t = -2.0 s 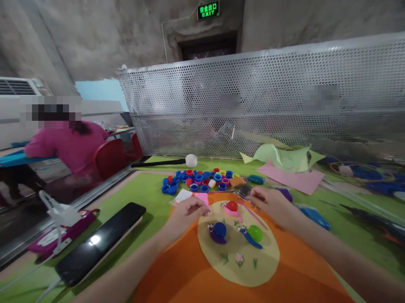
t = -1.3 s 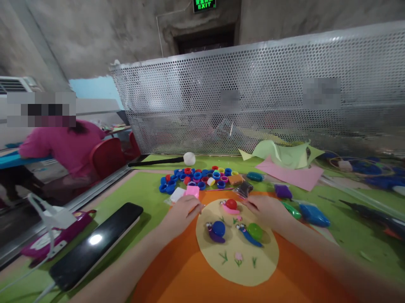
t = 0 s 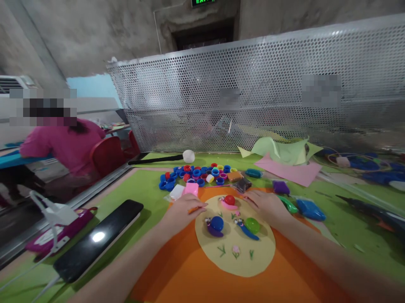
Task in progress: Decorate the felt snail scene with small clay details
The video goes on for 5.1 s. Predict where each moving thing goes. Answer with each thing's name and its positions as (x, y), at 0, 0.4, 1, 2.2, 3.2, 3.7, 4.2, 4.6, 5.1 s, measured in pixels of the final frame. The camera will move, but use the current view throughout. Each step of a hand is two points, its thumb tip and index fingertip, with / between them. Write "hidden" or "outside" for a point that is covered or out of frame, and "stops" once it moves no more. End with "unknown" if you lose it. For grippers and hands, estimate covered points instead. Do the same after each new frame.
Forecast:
left hand: (205, 208)/(207, 207) (204, 209)/(204, 209) (205, 209)/(205, 207) (201, 210)/(204, 188) (187, 229)/(204, 196) (189, 236)/(207, 202) (195, 222)/(203, 197) (178, 204)/(194, 191) (185, 197)/(201, 195)

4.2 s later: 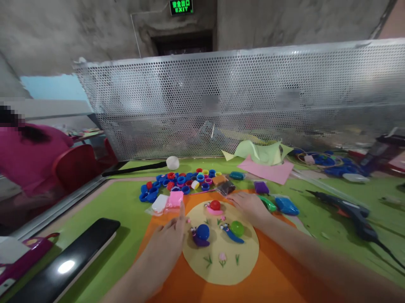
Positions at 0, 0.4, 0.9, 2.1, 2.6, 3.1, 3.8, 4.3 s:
bag of pink clay: (176, 199) (176, 199) (178, 198) (177, 248) (191, 267) (182, 272) (176, 221) hidden
left hand: (180, 235)/(188, 206) (160, 218)/(178, 201) (169, 209)/(187, 204) (194, 274)/(194, 212) (217, 286)/(211, 252) (204, 292)/(213, 237) (179, 220)/(191, 207) (177, 205)/(185, 208)
right hand: (230, 203)/(229, 199) (231, 194)/(233, 194) (228, 199)/(218, 196) (205, 260)/(196, 262) (203, 259)/(201, 264) (197, 261)/(201, 226) (210, 222)/(209, 211) (220, 210)/(212, 210)

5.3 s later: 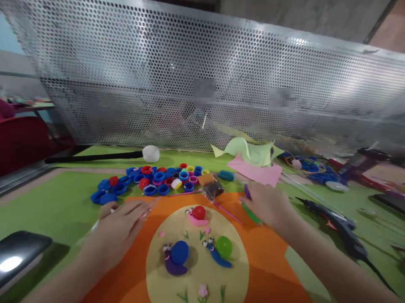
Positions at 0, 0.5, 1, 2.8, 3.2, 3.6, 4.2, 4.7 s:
bag of green clay: (252, 214) (245, 177) (234, 192) (231, 201) stops
bag of white clay: (100, 227) (100, 227) (107, 220) (88, 250) stops
blue bottle cap: hidden hidden hidden (104, 201) (107, 201) (137, 219) (177, 263) (175, 252)
left hand: (143, 213)/(151, 209) (152, 227)/(162, 214) (118, 210)/(109, 209) (92, 214)/(100, 190) (108, 206)/(119, 191) (128, 214)/(145, 196) (184, 276)/(182, 241) (177, 260)/(178, 234)
right hand: (241, 198)/(247, 197) (242, 179)/(244, 166) (234, 195)/(235, 187) (223, 199)/(227, 197) (223, 200)/(227, 196) (221, 195)/(221, 185) (193, 255)/(188, 258) (195, 246)/(190, 257)

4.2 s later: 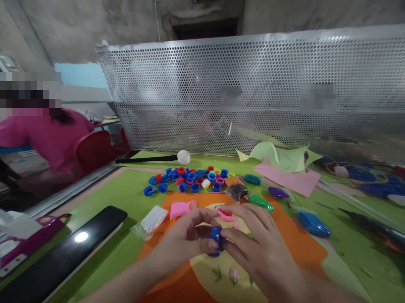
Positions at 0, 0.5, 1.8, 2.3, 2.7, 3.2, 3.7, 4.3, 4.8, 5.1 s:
left hand: (221, 246)/(217, 222) (214, 237)/(213, 218) (215, 247)/(223, 241) (211, 246)/(222, 245) (205, 242)/(215, 234) (198, 224)/(203, 223) (194, 219)/(200, 216) (193, 215)/(198, 216) stops
right hand: (228, 232)/(223, 236) (228, 226)/(225, 234) (220, 239)/(219, 248) (240, 230)/(237, 235) (235, 216)/(231, 235) (234, 213)/(248, 230) (238, 208)/(235, 219) (243, 204)/(241, 207) (241, 207)/(239, 213) (244, 206)/(235, 207)

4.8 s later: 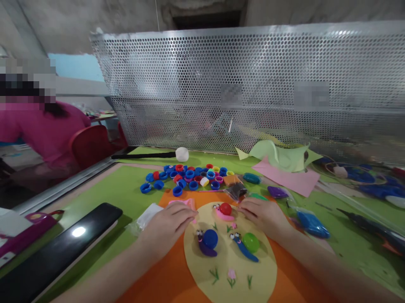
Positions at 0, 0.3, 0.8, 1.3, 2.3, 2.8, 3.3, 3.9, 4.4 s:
left hand: (191, 215)/(197, 216) (191, 214)/(196, 215) (210, 245)/(214, 243) (219, 253)/(218, 254) (200, 231)/(208, 225) (200, 231)/(206, 226) (200, 229)/(206, 225) (198, 228)/(204, 228) (197, 227)/(203, 226)
right hand: (240, 207)/(238, 212) (243, 205)/(234, 206) (219, 231)/(222, 253) (215, 247)/(214, 256) (230, 213)/(226, 215) (237, 205)/(244, 219) (240, 201)/(234, 195) (240, 208)/(232, 198) (248, 213)/(232, 205)

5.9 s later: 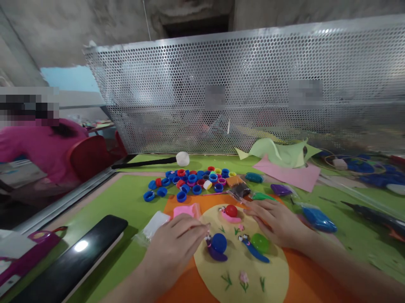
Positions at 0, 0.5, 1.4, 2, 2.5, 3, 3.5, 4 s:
left hand: (203, 233)/(208, 230) (202, 231)/(207, 229) (218, 250)/(220, 248) (235, 269)/(236, 271) (235, 266)/(233, 271) (202, 226)/(209, 221) (189, 229)/(197, 236) (178, 230)/(182, 233)
right hand: (257, 216)/(244, 210) (254, 206)/(245, 192) (230, 250)/(226, 224) (237, 276)/(227, 231) (230, 271)/(231, 243) (238, 229)/(238, 221) (238, 237)/(233, 223) (240, 225)/(238, 223)

